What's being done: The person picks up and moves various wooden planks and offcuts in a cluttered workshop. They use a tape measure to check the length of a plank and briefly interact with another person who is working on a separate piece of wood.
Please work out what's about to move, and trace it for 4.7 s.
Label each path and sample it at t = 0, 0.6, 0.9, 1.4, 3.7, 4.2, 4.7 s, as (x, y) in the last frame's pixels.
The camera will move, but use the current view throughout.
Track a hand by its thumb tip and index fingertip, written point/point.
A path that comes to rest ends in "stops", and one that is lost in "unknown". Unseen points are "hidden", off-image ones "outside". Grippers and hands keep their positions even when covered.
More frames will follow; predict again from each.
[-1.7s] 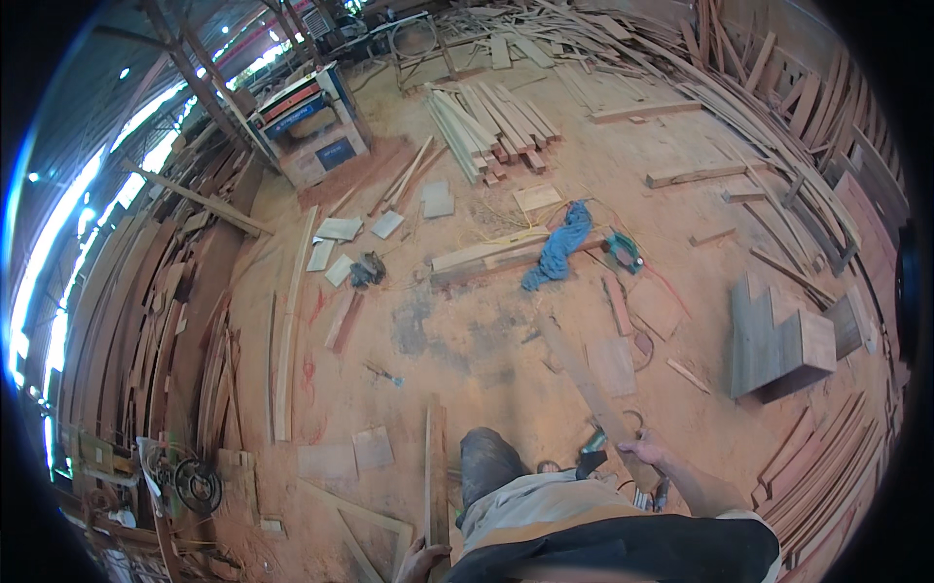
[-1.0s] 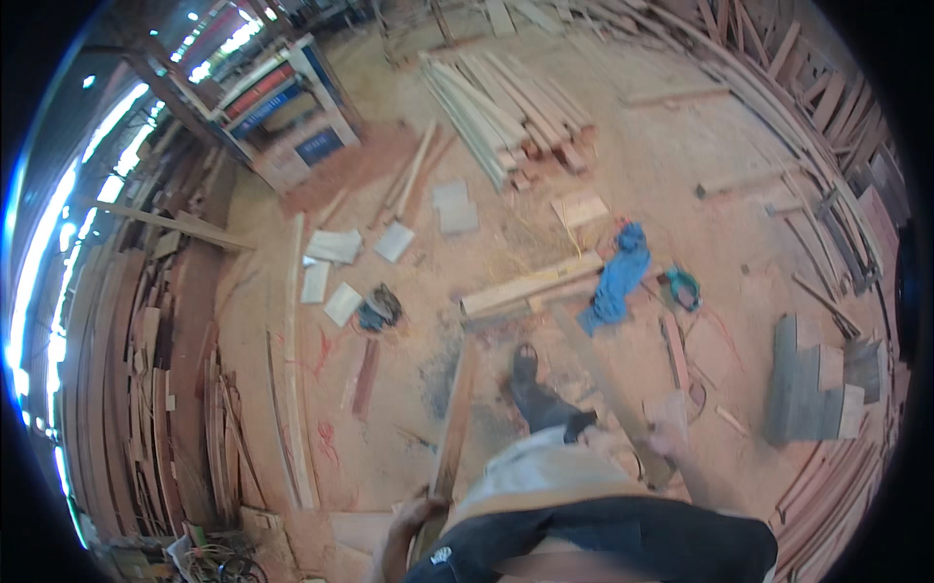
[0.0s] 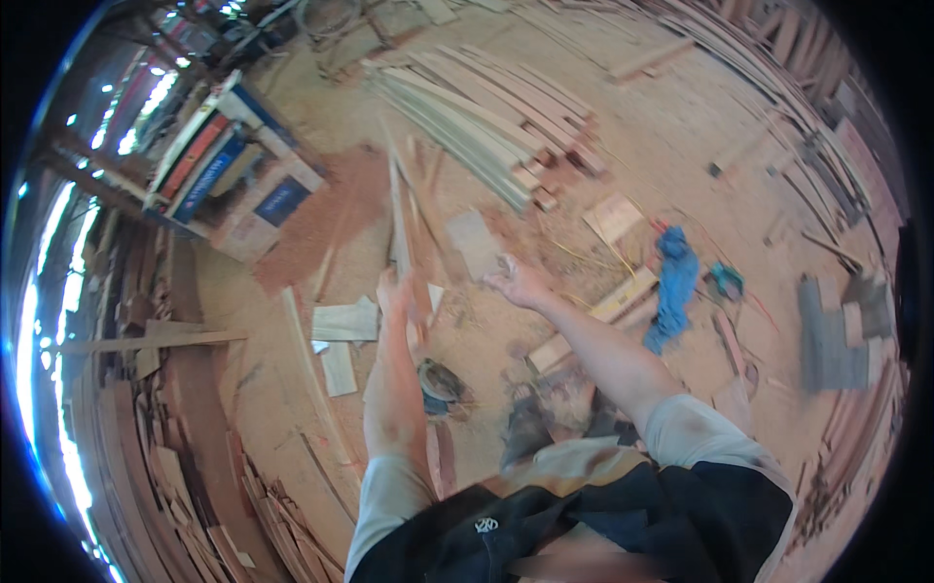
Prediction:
left hand: (416, 276)/(397, 271) (557, 400)/(550, 393) (655, 399)/(651, 390) (742, 456)/(738, 455) unknown
right hand: (491, 281)/(509, 258) (670, 523)/(672, 522) (645, 544)/(638, 543) (670, 569)/(663, 567) unknown

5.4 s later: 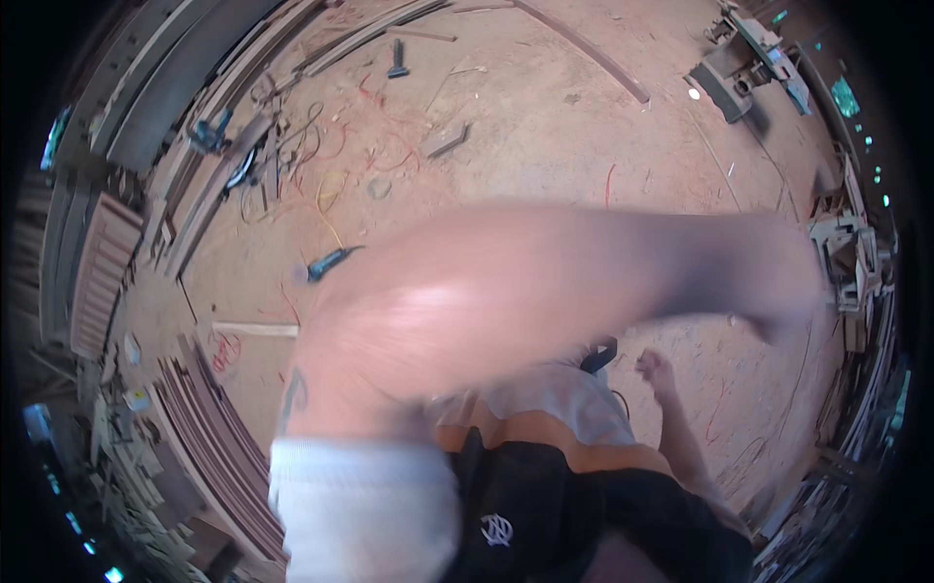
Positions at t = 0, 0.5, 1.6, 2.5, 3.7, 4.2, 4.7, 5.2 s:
pair of pale curved wooden planks: (372, 34) (372, 34) (372, 34) (400, 31) (428, 52) (437, 30) outside (539, 9)
pair of curved wooden planks: (355, 29) (355, 29) (355, 29) (355, 29) (396, 10) outside outside (437, 10)
left hand: (750, 327)/(769, 301) (453, 178)/(449, 189) (457, 3)/(451, 18) (428, 5)/(420, 16) (455, 33)/(450, 43) (469, 16)/(467, 29) outside outside/(558, 8)
right hand: (644, 355)/(644, 351) (644, 158)/(645, 164) outside outside (397, 11)/(379, 5) outside outside outside

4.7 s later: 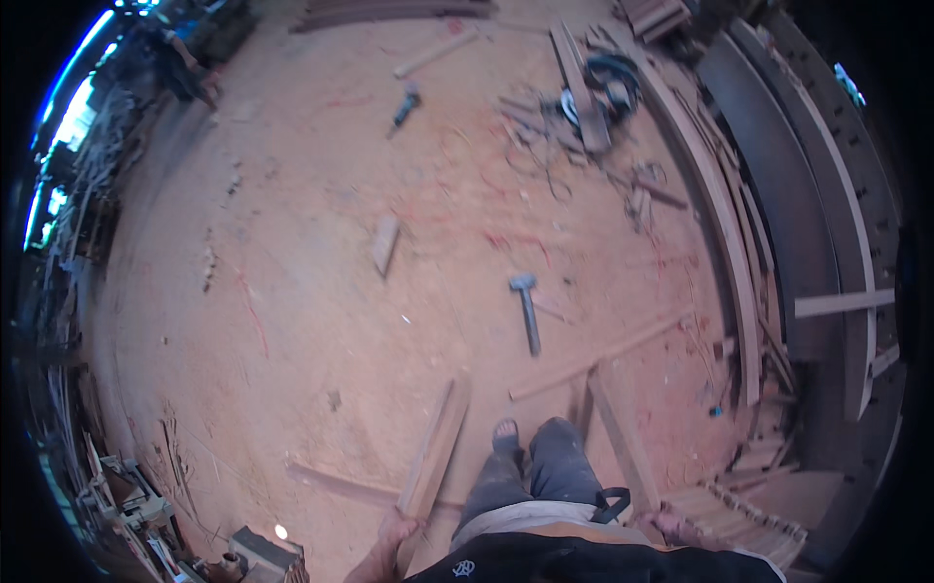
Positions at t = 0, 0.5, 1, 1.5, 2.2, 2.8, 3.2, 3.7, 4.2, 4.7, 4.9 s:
pair of pale curved wooden planks: (428, 474) (321, 399) (246, 294) (212, 194) (213, 103) (217, 52) (223, 42) (233, 10) outside outside outside
pair of curved wooden planks: (625, 452) (386, 275) (235, 87) (231, 29) outside outside outside outside outside outside outside
left hand: (428, 522)/(401, 506) (353, 453)/(339, 453) (270, 333)/(274, 340) (229, 212)/(233, 219) (219, 113)/(222, 116) (219, 60)/(219, 65) (222, 50)/(222, 53) (229, 19)/(229, 21) (249, 3)/(249, 4) outside outside
right hand: (637, 517)/(650, 497) (568, 435)/(591, 409) (406, 200)/(438, 190) (322, 96)/(348, 96) (285, 21)/(305, 20) outside/(289, 0) outside outside outside outside outside

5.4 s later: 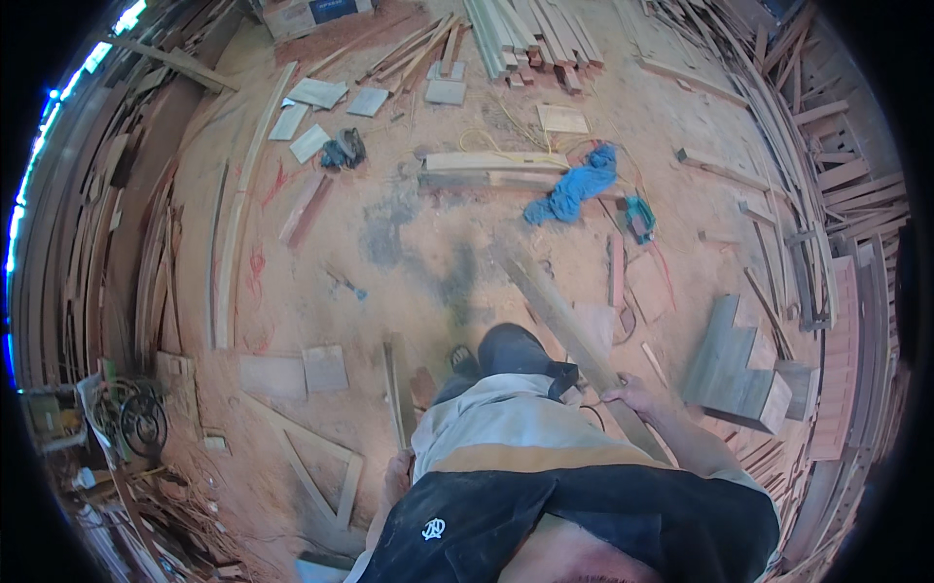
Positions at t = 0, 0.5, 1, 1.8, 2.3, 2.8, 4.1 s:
pair of pale curved wooden planks: (400, 415) (349, 246) (316, 157) (376, 5) hidden hidden hidden
pair of curved wooden planks: (587, 357) (523, 96) (423, 5) hidden hidden hidden hidden
left hand: (414, 447)/(424, 449) (369, 296)/(368, 299) (320, 192)/(320, 199) outside (432, 166)/(443, 168) (496, 233)/(497, 234) (597, 567)/(596, 563)
right hand: (604, 399)/(613, 375) (526, 103)/(533, 108) (442, 45)/(451, 40) (422, 174)/(437, 187) (391, 316)/(399, 334) (403, 363)/(404, 373) outside

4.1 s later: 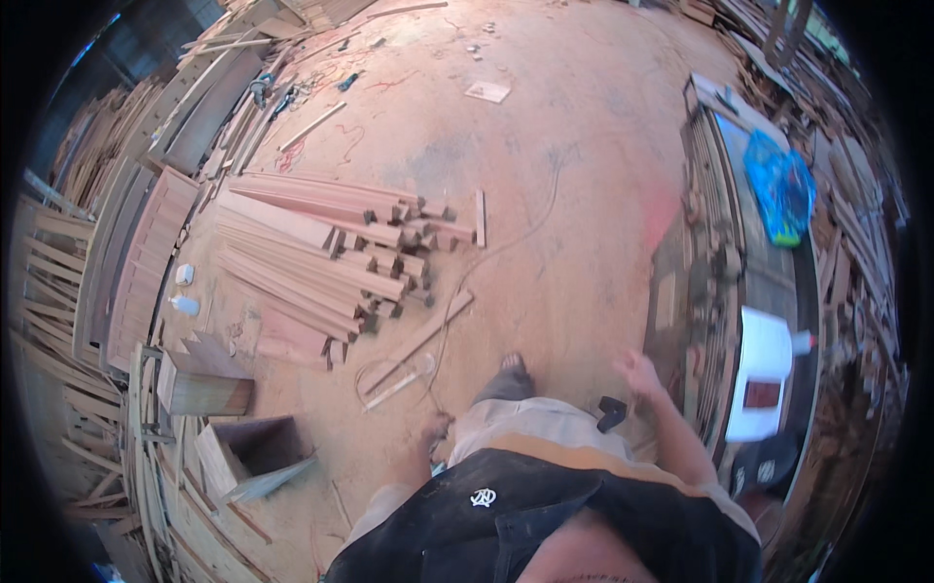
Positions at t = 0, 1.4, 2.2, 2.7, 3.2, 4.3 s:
left hand: (455, 418)/(454, 415) (413, 55)/(412, 59) (390, 41)/(390, 41) (386, 21)/(386, 23) (367, 17)/(367, 17) (324, 18)/(324, 20)
right hand: (613, 365)/(619, 351) (526, 70)/(530, 75) (456, 9)/(459, 10) outside outside outside

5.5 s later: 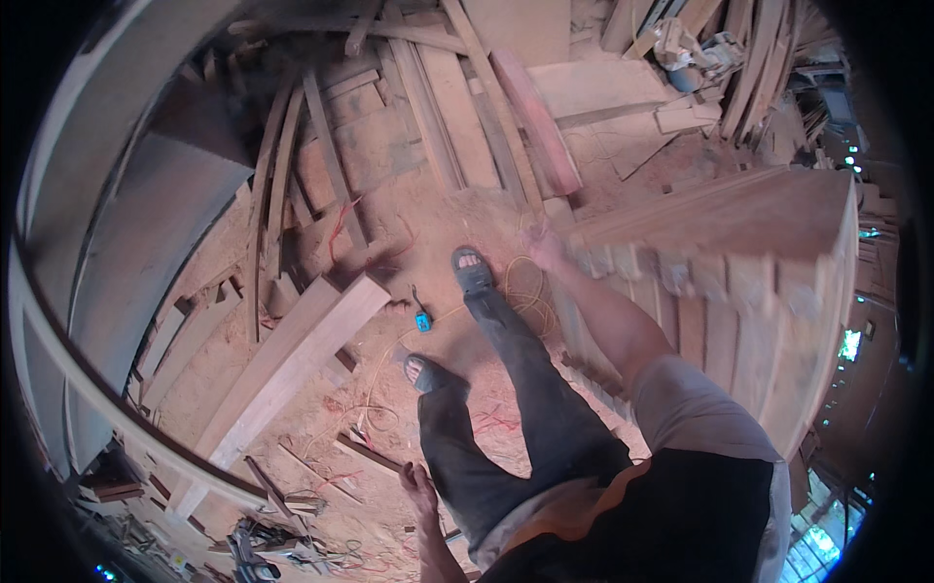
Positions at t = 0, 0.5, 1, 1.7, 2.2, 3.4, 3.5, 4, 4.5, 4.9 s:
curved brown wooden plank: (495, 95) (511, 129) (482, 103) (410, 309) (414, 374) (345, 267) (346, 255) (316, 196) (353, 247) (332, 208)
curved dusty wooden plank: (372, 29) (372, 29) (372, 29) (372, 29) (372, 29) (400, 30) (393, 35) (374, 108) (379, 223) (372, 209)
left hand: (417, 467)/(411, 465) (450, 449)/(443, 454) (464, 433)/(450, 436) (474, 422)/(444, 396) (512, 482)/(470, 458) (427, 455)/(406, 459) (435, 454)/(414, 457) (451, 455)/(434, 454) (443, 353)/(396, 319) (431, 342)/(396, 306)
right hand: (520, 232)/(543, 214) (518, 168)/(531, 164) (501, 160)/(513, 158) (452, 362)/(453, 355) (459, 322)/(464, 328) (466, 58)/(471, 41) (467, 71)/(469, 55) (444, 251)/(442, 228) (464, 343)/(435, 371) (432, 275)/(416, 291)

